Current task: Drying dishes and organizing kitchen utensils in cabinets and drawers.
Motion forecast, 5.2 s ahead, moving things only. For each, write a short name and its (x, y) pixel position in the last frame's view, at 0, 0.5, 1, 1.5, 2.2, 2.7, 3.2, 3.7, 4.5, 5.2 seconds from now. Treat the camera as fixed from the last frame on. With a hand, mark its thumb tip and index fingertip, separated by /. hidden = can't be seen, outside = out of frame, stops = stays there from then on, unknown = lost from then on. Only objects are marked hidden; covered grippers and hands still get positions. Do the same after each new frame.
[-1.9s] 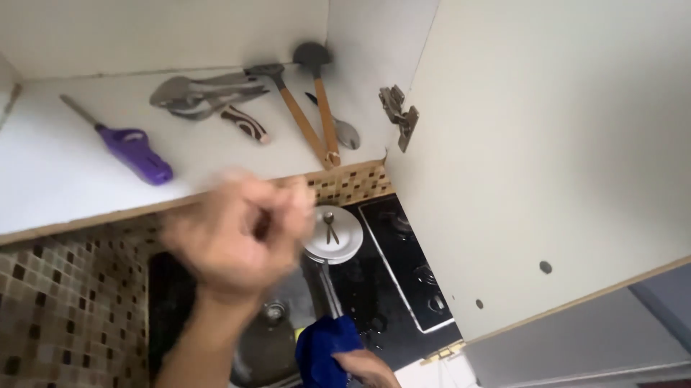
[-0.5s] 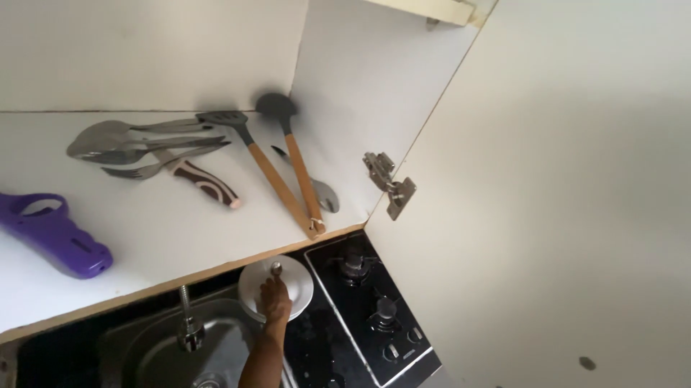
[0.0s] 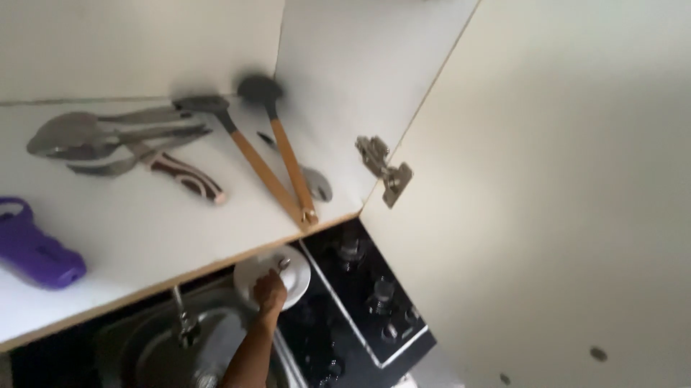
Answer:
blue cloth: hidden hidden (358, 387) (298, 365) outside outside outside outside outside outside
small metal spoon: (281, 267) (316, 324) (325, 359) hidden hidden hidden hidden hidden hidden hidden
wooden-handled spatula and ladle with serving spoon: (275, 156) (275, 156) (275, 156) (275, 156) (275, 156) (275, 156) (272, 144) (250, 154) (346, 367) (366, 321)
left hand: (274, 276)/(272, 278) (309, 333)/(307, 340) (313, 368)/(316, 373) outside outside outside outside outside outside outside

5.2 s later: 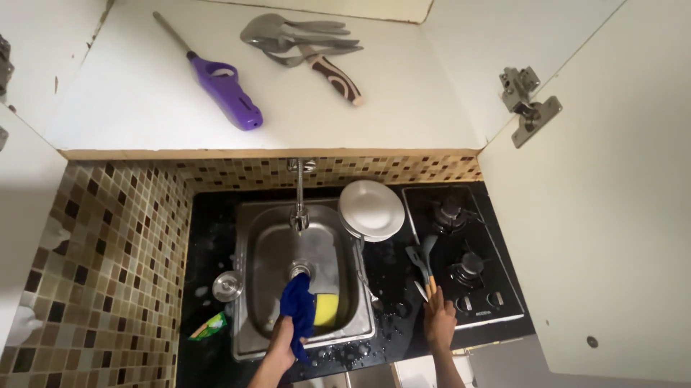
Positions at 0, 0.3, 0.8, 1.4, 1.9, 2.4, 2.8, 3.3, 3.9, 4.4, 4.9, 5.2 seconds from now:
blue cloth: (298, 307) (296, 312) (304, 300) (297, 305) (298, 305) (301, 306) (305, 312) (296, 318) (300, 316) (300, 315) (322, 310) (328, 310)
wooden-handled spatula and ladle with serving spoon: (429, 275) (425, 277) (430, 292) stops
bunch of spoons, forks and a striped-handled knife: (303, 46) (303, 46) (303, 46) (312, 45) (344, 20) (395, 287) (405, 284) (409, 300) stops
purple gas lighter: (222, 87) (222, 87) (222, 87) (222, 87) (222, 87) (222, 87) (222, 87) (222, 87) (196, 85) (340, 324) (453, 296) (444, 298)
left hand: (293, 303)/(304, 307) (290, 314)/(301, 308) (294, 305)/(305, 306) (288, 306)/(299, 306) (289, 307)/(301, 310) (296, 307)/(306, 312) (300, 311)/(309, 313) (290, 314)/(302, 315) (295, 310)/(309, 313) (297, 314)/(306, 316) (316, 309)/(317, 300) (322, 308)/(320, 293)
right hand: (426, 302)/(441, 285) (419, 287)/(428, 275) (313, 70)/outside (314, 68)/(334, 44) (360, 62)/(371, 48) (402, 315)/(404, 299) (413, 303)/(417, 287) (381, 281)/(382, 275) (205, 94)/(219, 77) (352, 337)/(348, 317) (452, 305)/(457, 296) (437, 302)/(442, 292)

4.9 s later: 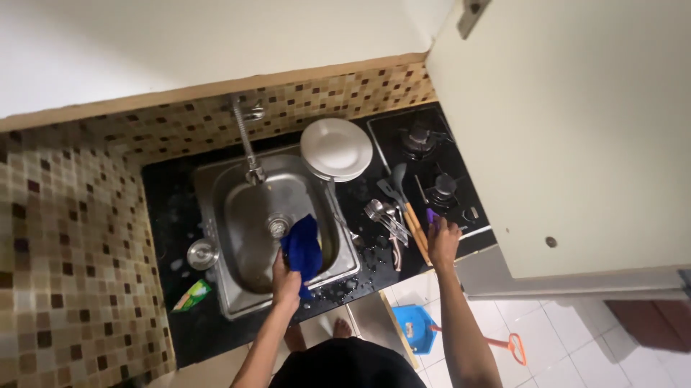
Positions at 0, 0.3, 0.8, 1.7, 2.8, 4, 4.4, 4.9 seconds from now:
blue cloth: (303, 249) (308, 247) (320, 239) (331, 233) (347, 212) (289, 259) (284, 288) (291, 284)
small metal spoon: hidden hidden hidden (312, 229) (319, 236) (276, 243) (254, 250) (261, 257)
left hand: (297, 249)/(297, 241) (302, 247)/(298, 233) (311, 248)/(325, 252) (306, 254)/(315, 272) (317, 257)/(321, 283) (285, 250)/(300, 247) (263, 255)/(277, 261) (278, 259)/(281, 265)
right hand: (432, 224)/(436, 215) (416, 223)/(420, 213) (318, 237)/(326, 228) (343, 210)/(333, 210) (346, 200)/(352, 202) (292, 272)/(300, 245) (360, 288)/(356, 280) (483, 272)/(481, 265)

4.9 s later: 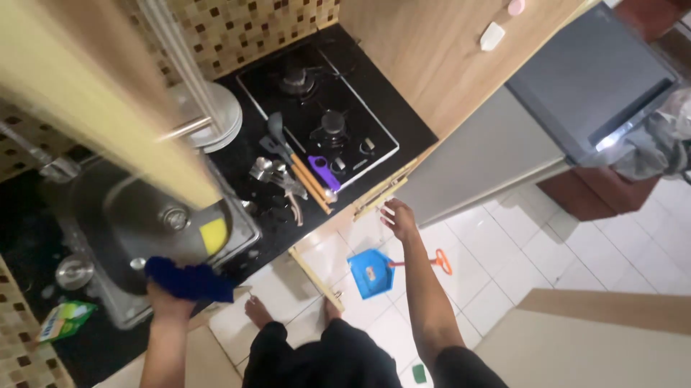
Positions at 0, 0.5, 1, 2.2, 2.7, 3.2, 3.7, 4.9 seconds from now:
blue cloth: (190, 281) (199, 315) (210, 294) (207, 301) (268, 286) (305, 258) (333, 239) (448, 212)
small metal spoon: (141, 265) (145, 304) (161, 274) (164, 273) (199, 264) (236, 254) (274, 244) (411, 201)
white drawer with wooden front: (383, 192) (387, 189) (413, 190) (420, 199) (419, 192) stops
left hand: (165, 261)/(170, 266) (152, 298)/(167, 290) (169, 275)/(187, 268) (169, 277)/(185, 275) (242, 252)/(248, 254) (271, 233)/(280, 228) (281, 250)/(292, 255) (420, 211)/(415, 207)
right hand: (390, 204)/(389, 198) (385, 182)/(384, 181) (422, 210)/(422, 215) (441, 230)/(450, 233) (375, 230)/(369, 221) (295, 248)/(297, 236) (332, 240)/(339, 227) (449, 214)/(450, 203)

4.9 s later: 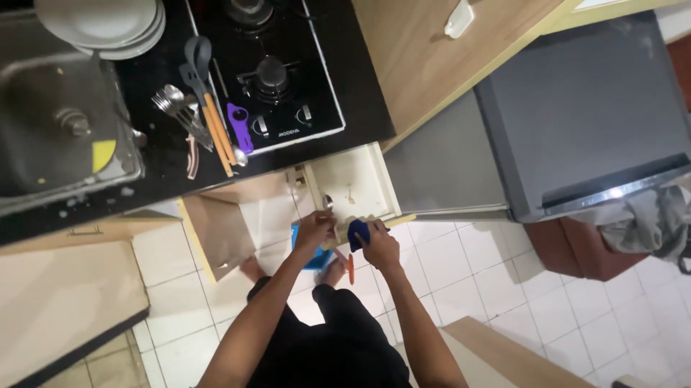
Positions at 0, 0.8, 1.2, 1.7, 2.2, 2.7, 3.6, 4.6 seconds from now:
blue cloth: (358, 233) (365, 234) (365, 233) (377, 206) (348, 200) (377, 211) (290, 220) (220, 210)
small metal spoon: (327, 206) (330, 184) (322, 178) (319, 182) (311, 181) stops
bunch of spoons, forks and a striped-handled knife: (185, 120) (185, 120) (185, 120) (185, 120) (185, 120) (185, 120) (166, 124) (140, 132)
left hand: (333, 220)/(331, 214) (335, 201)/(335, 189) (329, 199)/(322, 178) (330, 206)/(327, 190) (324, 214)/(321, 198) (186, 135)/(187, 134) (173, 111)/(170, 115) (141, 146)/(145, 136)
right hand: (356, 236)/(367, 224) (364, 234)/(372, 228) (364, 234)/(373, 229) (378, 210)/(373, 181) (347, 204)/(347, 176) (379, 197)/(372, 209) (288, 209)/(291, 208) (238, 194)/(228, 193)

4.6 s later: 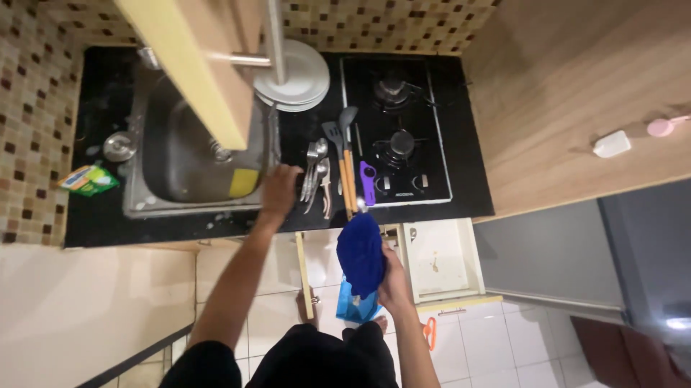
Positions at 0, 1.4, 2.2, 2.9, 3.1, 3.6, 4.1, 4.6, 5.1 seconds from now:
blue cloth: (361, 253) (305, 212) (289, 206) (320, 220) (334, 225) (374, 236) (414, 255) (430, 263) (441, 305)
small metal spoon: hidden hidden hidden hidden hidden hidden hidden (416, 229) (469, 215)
left hand: (293, 178)/(299, 171) (294, 215)/(300, 213) (288, 224)/(288, 205) (316, 233)/(321, 234) (325, 234)/(328, 228) (371, 240)/(372, 230) (409, 261)/(406, 251) (425, 257)/(429, 252) (436, 292)/(425, 288)
right hand: (384, 245)/(368, 240) (306, 194)/(309, 191) (292, 195)/(296, 181) (335, 201)/(331, 206) (342, 207)/(346, 193) (385, 217)/(378, 220) (422, 238)/(412, 232) (450, 241)/(448, 228) (494, 214)/(481, 219)

